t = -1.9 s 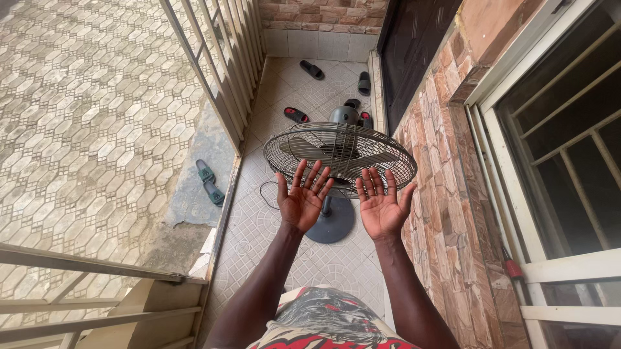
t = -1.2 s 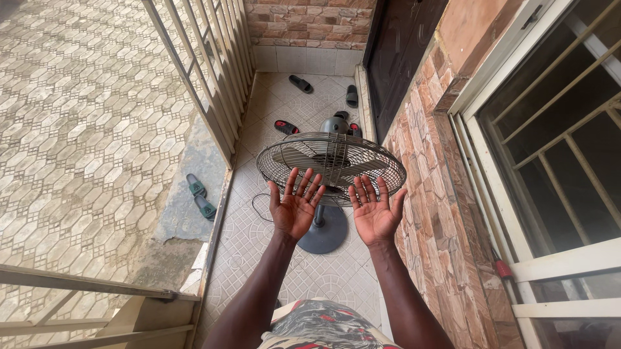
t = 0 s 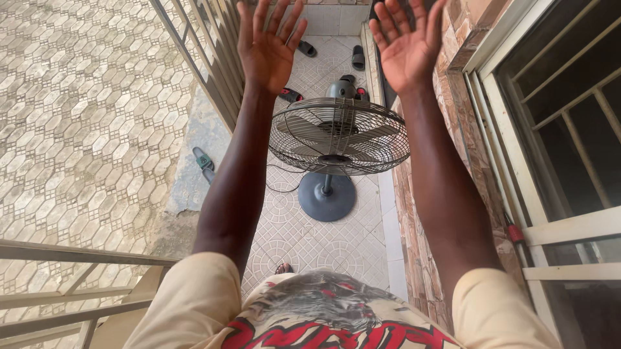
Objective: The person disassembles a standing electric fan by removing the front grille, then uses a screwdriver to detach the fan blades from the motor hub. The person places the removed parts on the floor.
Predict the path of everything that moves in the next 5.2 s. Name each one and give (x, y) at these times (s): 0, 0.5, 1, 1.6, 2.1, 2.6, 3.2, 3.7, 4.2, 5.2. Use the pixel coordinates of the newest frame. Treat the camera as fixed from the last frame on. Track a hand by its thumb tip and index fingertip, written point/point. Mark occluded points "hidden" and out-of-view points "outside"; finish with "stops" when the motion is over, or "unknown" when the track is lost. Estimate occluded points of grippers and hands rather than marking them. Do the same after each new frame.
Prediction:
round wire front fan grille: (336, 153) (336, 153) (331, 162) (328, 170) (327, 166) (307, 153) (309, 129) (307, 136) (326, 140) (396, 163)
grey standing electric fan: (340, 119) (340, 119) (328, 137) (318, 143) (313, 144) (281, 125) (282, 90) (284, 98) (316, 106) (437, 135)
left hand: (243, 17)/outside (263, 130)/(255, 120) (276, 127)/(271, 132) (282, 132)/(272, 139) (283, 144)/(276, 144) (290, 159)/(276, 145) (290, 161)/(268, 150) (281, 156)/(269, 141) (296, 119)/(281, 138) (371, 181)/(377, 119)
right hand: (441, 11)/outside (430, 133)/(428, 128) (414, 138)/(413, 137) (426, 143)/(423, 144) (431, 141)/(427, 142) (346, 159)/(366, 126) (324, 163)/(332, 125) (322, 160)/(334, 122) (320, 156)/(338, 119) (424, 167)/(429, 152)

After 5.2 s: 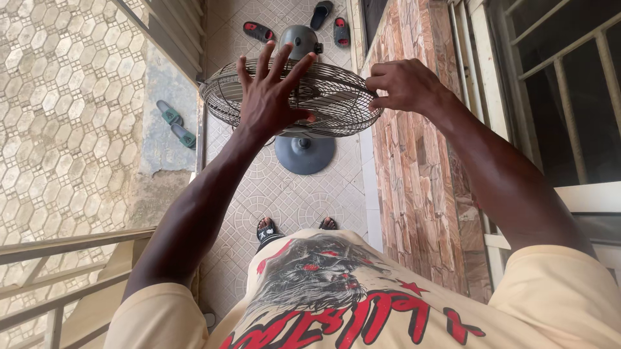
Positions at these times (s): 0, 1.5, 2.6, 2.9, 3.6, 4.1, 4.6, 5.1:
left hand: (312, 130)/(309, 58) (313, 124)/(307, 68) (309, 132)/(301, 73) (304, 128)/(297, 73) (307, 127)/(301, 73) (313, 127)/(307, 72) (308, 130)/(308, 75) (302, 132)/(298, 77)
right hand: (370, 109)/(375, 93) (387, 87)/(377, 89) (375, 133)/(381, 121) (374, 131)/(380, 122) (379, 131)/(385, 126) (383, 109)/(382, 129) (378, 121)/(383, 136) (381, 119)/(378, 131)

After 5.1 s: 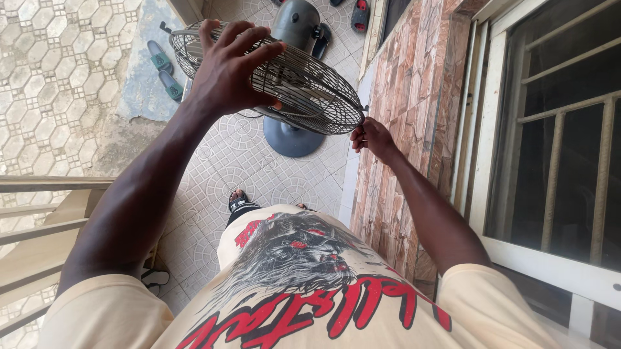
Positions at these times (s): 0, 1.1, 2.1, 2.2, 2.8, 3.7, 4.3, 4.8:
round wire front fan grille: (264, 95) (288, 106) (306, 120) (308, 122) (307, 123) (292, 111) (277, 117) (287, 129)
grey standing electric fan: (284, 63) (270, 68) (270, 82) (271, 84) (276, 84) (275, 74) (259, 69) (267, 71)
left hand: (277, 110)/(285, 49) (193, 77)/(206, 77) (218, 74)/(224, 94) (218, 79)/(223, 96) (212, 86)/(211, 100) (211, 92)/(222, 91) (238, 97)/(245, 100) (233, 91)/(240, 94)
right hand: (365, 121)/(360, 132) (361, 122)/(355, 124) (362, 129)/(365, 128) (362, 130)/(366, 129) (364, 136)/(365, 133) (354, 135)/(356, 126) (340, 129)/(342, 125) (353, 136)/(352, 133)

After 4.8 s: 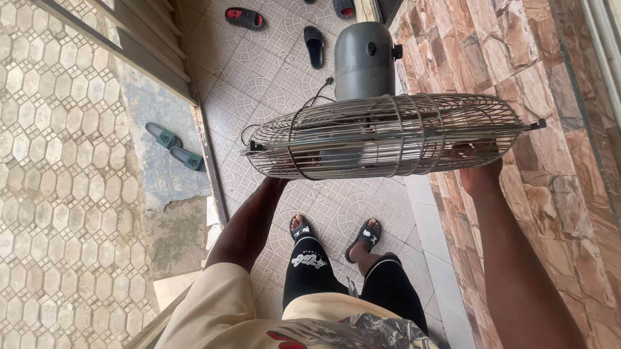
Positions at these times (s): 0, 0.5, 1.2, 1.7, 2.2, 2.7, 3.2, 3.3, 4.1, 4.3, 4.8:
round wire front fan grille: (383, 157) (407, 164) (384, 171) (386, 186) (365, 188) (365, 196) (369, 208) (364, 212) (352, 236) (349, 244) (385, 263)
grey standing electric fan: (367, 107) (367, 107) (403, 118) stops
left hand: (296, 136)/(305, 134) (295, 143)/(304, 141) (304, 148)/(314, 147) (296, 153)/(305, 153) (295, 149)/(306, 139) (300, 145)/(312, 140) (304, 145)/(314, 145) (305, 147)/(314, 149) (297, 155)/(306, 160) (287, 144)/(299, 151) (286, 172)/(302, 179)
right hand: (479, 137)/(474, 132) (486, 125)/(479, 118) (488, 143)/(478, 136) (494, 139)/(480, 138) (481, 134)/(465, 136) (466, 147)/(438, 139) (479, 150)/(448, 142) (466, 146)/(437, 144) (449, 140)/(435, 150) (458, 132)/(445, 137) (554, 128)/(491, 138)

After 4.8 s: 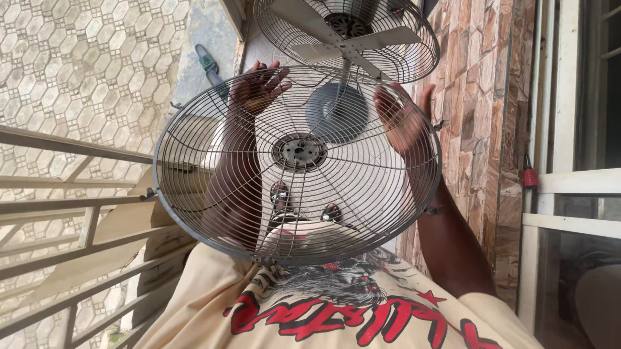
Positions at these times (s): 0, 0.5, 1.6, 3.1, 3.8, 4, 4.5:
round wire front fan grille: (299, 154) (319, 152) (296, 128) (205, 160) (206, 183) (203, 183) (223, 159)
left hand: (254, 64)/(262, 72) (231, 85)/(244, 79) (223, 190)/(200, 151) (179, 158)/(177, 152) (185, 184)/(186, 183) (183, 188)/(182, 187) (212, 164)/(211, 158)
right hand: (435, 88)/(395, 84) (428, 151)/(419, 126) (382, 166)/(390, 128) (349, 154)/(349, 150) (336, 157)/(337, 156) (333, 154)/(334, 152) (310, 168)/(310, 169)

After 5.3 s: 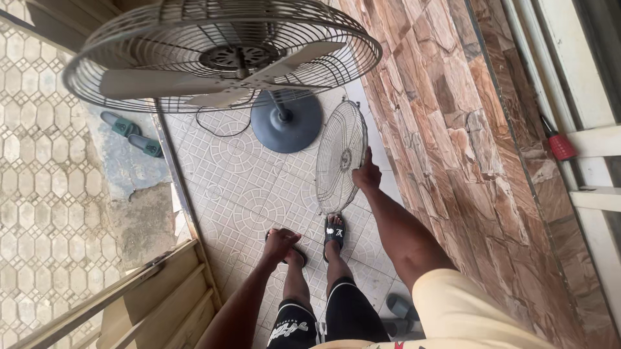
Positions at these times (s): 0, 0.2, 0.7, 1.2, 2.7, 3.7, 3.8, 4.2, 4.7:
round wire front fan grille: (343, 158) (353, 141) (353, 131) (356, 138) (375, 173) stops
grey standing electric fan: (238, 58) (238, 58) (238, 58) (238, 58) (238, 58) (238, 58) (238, 58) (238, 58) (251, 102)
left hand: (298, 236)/(294, 238) (279, 251)/(279, 254) (284, 255)/(283, 256) (286, 241)/(288, 241) unknown
right hand: (356, 171)/(372, 145) (366, 145)/(374, 123) (368, 137)/(372, 127) (366, 143)/(375, 134) unknown

